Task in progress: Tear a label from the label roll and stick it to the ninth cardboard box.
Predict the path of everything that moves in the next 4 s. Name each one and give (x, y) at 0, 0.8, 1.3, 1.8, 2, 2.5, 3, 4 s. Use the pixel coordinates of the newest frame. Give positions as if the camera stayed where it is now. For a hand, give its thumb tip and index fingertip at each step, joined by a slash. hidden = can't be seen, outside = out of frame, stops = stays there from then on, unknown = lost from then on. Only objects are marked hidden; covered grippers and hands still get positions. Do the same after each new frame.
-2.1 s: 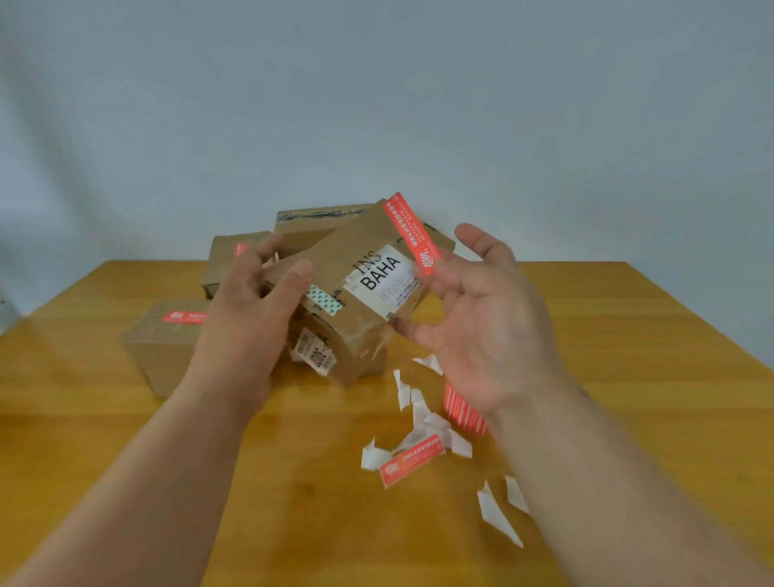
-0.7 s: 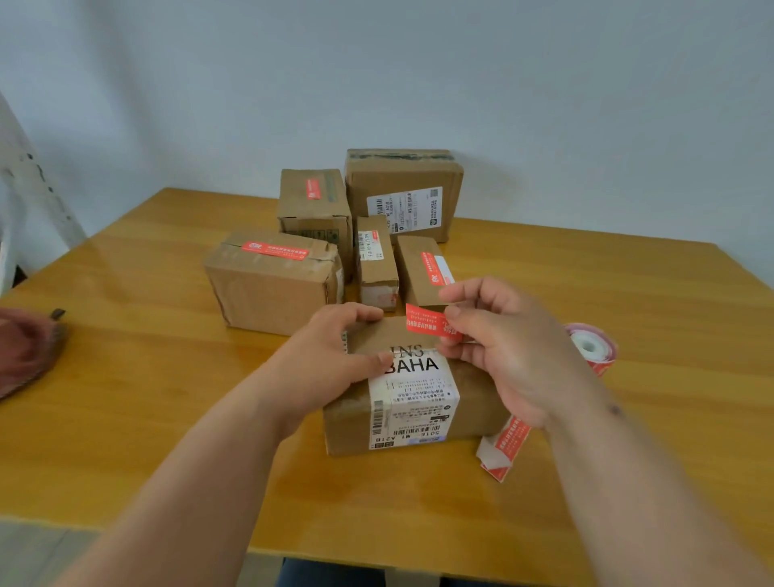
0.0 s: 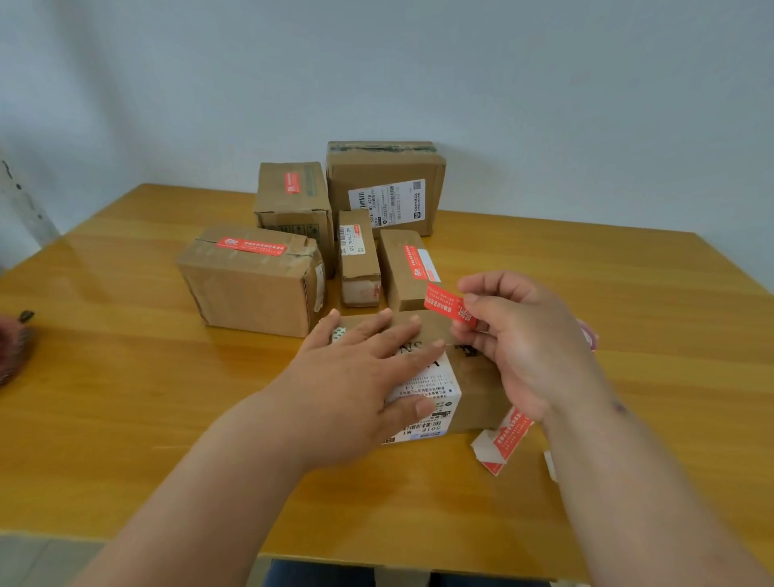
cardboard box printed INS BAHA: (438, 381) (418, 386) stops
red label: (449, 305) (454, 321) (431, 326) (449, 323) (439, 326) (406, 336) (415, 329) (410, 348)
left hand: (435, 390)/(449, 329) (398, 363)/(385, 335) (381, 380)/(379, 316) (384, 383)/(368, 322) (374, 374)/(368, 337) (385, 324)/(387, 326) (392, 317)/(390, 311) (384, 328)/(384, 326)
right hand: (460, 299)/(453, 290) (474, 300)/(466, 301) (452, 312)/(445, 312) (472, 305)/(464, 305) (459, 305)/(453, 302) (420, 308)/(420, 300) (438, 309)/(438, 297) (438, 326)/(420, 307)

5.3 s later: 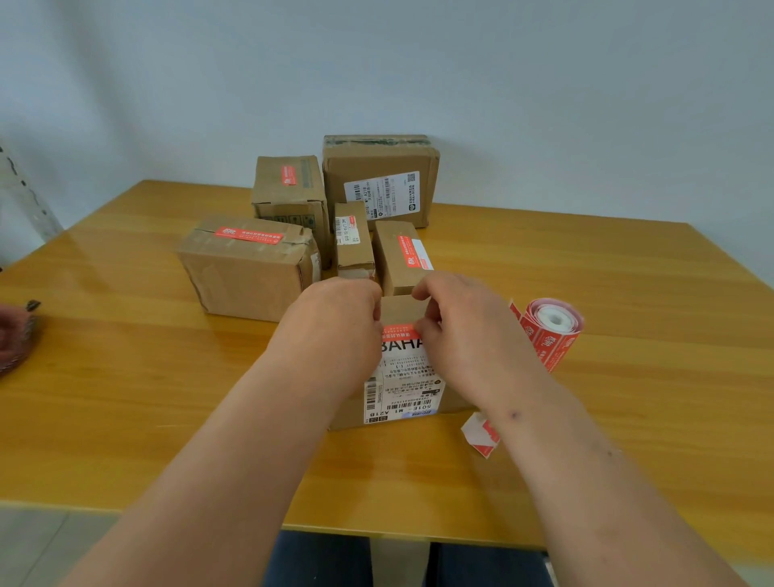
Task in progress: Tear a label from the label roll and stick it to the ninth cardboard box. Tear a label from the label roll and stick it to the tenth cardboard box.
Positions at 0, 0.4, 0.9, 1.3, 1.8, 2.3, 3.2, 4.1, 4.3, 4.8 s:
cardboard box printed INS BAHA: (405, 367) (405, 367) (405, 367) (405, 367) (405, 367) (405, 362) (393, 358) (375, 330) (386, 339) (387, 327)
red label: (400, 333) (399, 333) (399, 329) (401, 332) (397, 332) (397, 332) (380, 311) hidden hidden hidden
left hand: (378, 317)/(378, 311) (378, 320)/(370, 309) (370, 303)/(363, 293) (375, 303)/(366, 289) (355, 321)/(358, 290) (344, 309)/(353, 281) (337, 369)/(316, 289) (324, 295)/(292, 285) (332, 301)/(299, 283) (417, 326)/(411, 286)
right hand: (421, 313)/(411, 289) (426, 310)/(427, 277) (428, 295)/(439, 280) (431, 293)/(437, 282) (440, 317)/(435, 284) (436, 307)/(433, 283) (445, 350)/(441, 286) (467, 275)/(475, 248) (509, 271)/(501, 270) (496, 409)/(499, 406)

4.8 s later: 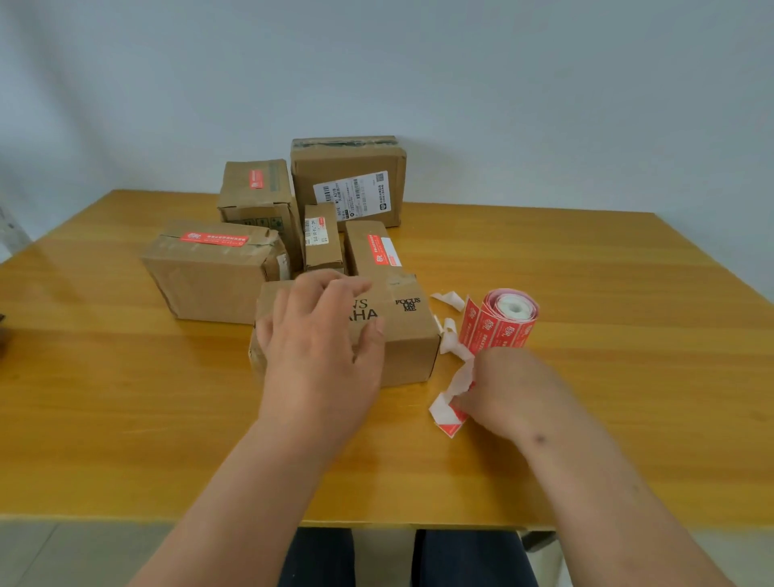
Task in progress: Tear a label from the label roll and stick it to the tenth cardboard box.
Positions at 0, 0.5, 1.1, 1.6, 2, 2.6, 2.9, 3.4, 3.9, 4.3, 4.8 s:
red label: (453, 419) (455, 425) (432, 341) (412, 336) (402, 336) (372, 333) (371, 337) (376, 340) (455, 304) (427, 274) (399, 286)
white backing paper strip: hidden hidden hidden hidden hidden hidden hidden hidden (408, 356) (391, 376) (369, 400)
left hand: (374, 319)/(367, 280) (387, 351)/(381, 314) (406, 350)/(416, 341) (383, 355)/(386, 336) (383, 352)/(375, 326) (385, 337)/(367, 306) (386, 339)/(371, 307) (388, 342)/(373, 308) (366, 378)/(380, 384) (405, 367)/(423, 367) (406, 327)/(403, 305)
right hand: (462, 398)/(465, 395) (466, 393)/(464, 380) (435, 326)/(444, 297) (416, 315)/(425, 296) (410, 315)/(423, 292) (383, 339)/(385, 351) (385, 342)/(383, 352) (389, 341)/(395, 357) (509, 272)/(498, 288) (477, 282)/(462, 294) (396, 312)/(383, 321)

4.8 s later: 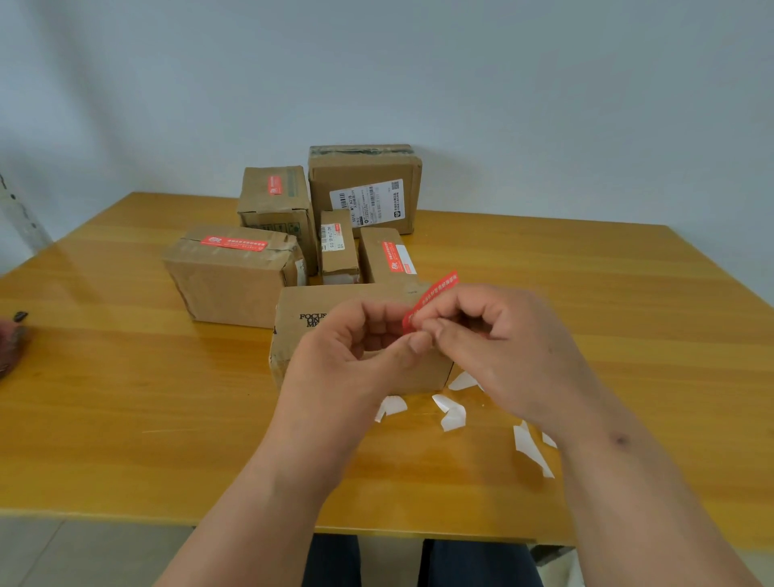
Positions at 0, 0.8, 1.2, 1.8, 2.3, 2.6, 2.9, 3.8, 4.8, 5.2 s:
red label: (431, 298) (378, 305) (374, 282) (363, 267) (364, 295) (365, 301) (362, 310) stops
left hand: (431, 337)/(427, 314) (348, 292)/(313, 228) (356, 277)/(357, 279) (336, 266)/(348, 239) (331, 282)/(331, 264) (329, 287)/(334, 284) (330, 292)/(334, 286) (333, 290)/(332, 280) (319, 308)/(310, 274) (326, 286)/(312, 262)
right hand: (419, 321)/(406, 330) (404, 294)/(393, 294) (390, 270)/(376, 271) (388, 254)/(374, 249) (387, 280)/(380, 284) (382, 288)/(382, 288) (382, 301)/(386, 241) (378, 296)/(376, 254) (389, 300)/(385, 261) (388, 288)/(391, 258)

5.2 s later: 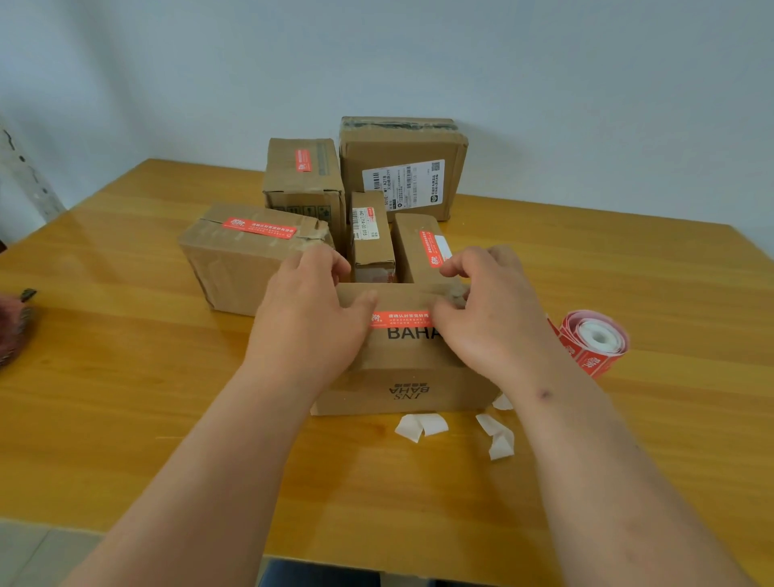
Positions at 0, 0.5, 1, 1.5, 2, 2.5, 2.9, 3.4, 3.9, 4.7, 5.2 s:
cardboard box printed INS BAHA: (400, 351) (400, 351) (384, 350) (306, 315) (266, 305) stops
red label: (400, 320) (400, 320) (379, 318) (277, 285) (274, 275) stops
roll of red labels: (593, 341) (593, 341) (593, 341) (593, 341) (593, 341) (642, 356) (688, 360) (703, 383) (708, 385) (727, 390) (742, 386)
left hand: (364, 287)/(349, 258) (337, 293)/(342, 257) (327, 307)/(306, 292) (276, 334)/(228, 262) (428, 319)/(432, 264) (543, 334)/(557, 299) (559, 336)/(555, 348) (570, 334)/(565, 360) (562, 335)/(566, 360) (583, 337)/(574, 363) (579, 322)/(570, 353)
right hand: (435, 292)/(439, 256) (450, 288)/(444, 265) (427, 309)/(447, 269) (356, 325)/(357, 269) (555, 323)/(552, 297) (559, 343)/(550, 327) (570, 346)/(561, 340) (561, 349)/(565, 355) (571, 354)/(569, 363) (563, 362)/(581, 363) (566, 362)/(587, 359)

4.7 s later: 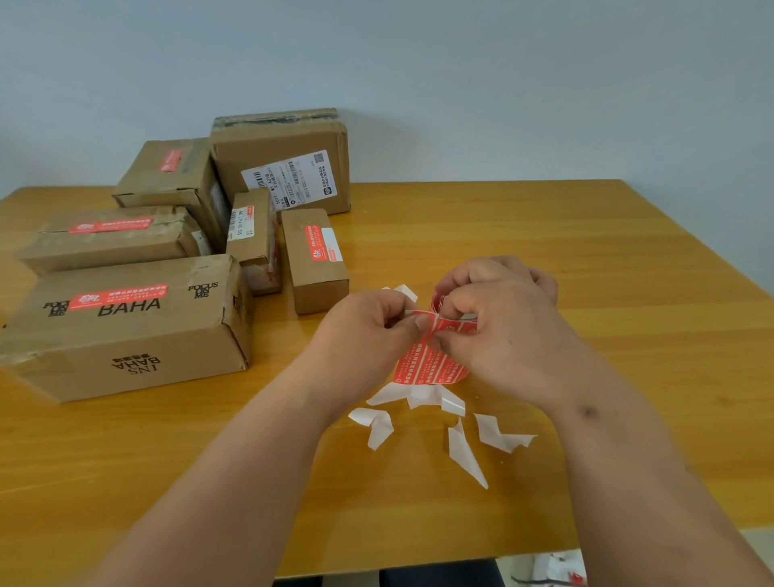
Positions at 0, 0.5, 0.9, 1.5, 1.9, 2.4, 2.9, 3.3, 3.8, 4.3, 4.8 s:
roll of red labels: (445, 345) (453, 339) (454, 338) (460, 332) (462, 331) (462, 327) (460, 326) (460, 330) (458, 334) (453, 335) (444, 357)
red label: hidden (414, 341) (417, 333) (424, 321) (429, 313) (420, 321) (424, 318) (419, 313) (417, 308) (394, 297) (400, 309)
left hand: (433, 309)/(432, 336) (428, 295)/(428, 327) (433, 305)/(435, 324) (435, 293)/(435, 315) (443, 313)/(447, 315) (432, 299)/(435, 300) (435, 308)/(434, 311) (426, 300)/(427, 305) (421, 292)/(419, 308) (392, 286)/(397, 300) (406, 298)/(403, 306)
right hand: (425, 336)/(437, 335) (426, 336)/(438, 330) (429, 333)/(432, 327) (426, 332)/(442, 334) (427, 327)/(425, 311) (429, 336)/(439, 313) (426, 334)/(437, 326) (432, 328)/(433, 324) (426, 338)/(436, 338) (429, 335)/(437, 340) (413, 296)/(423, 260)

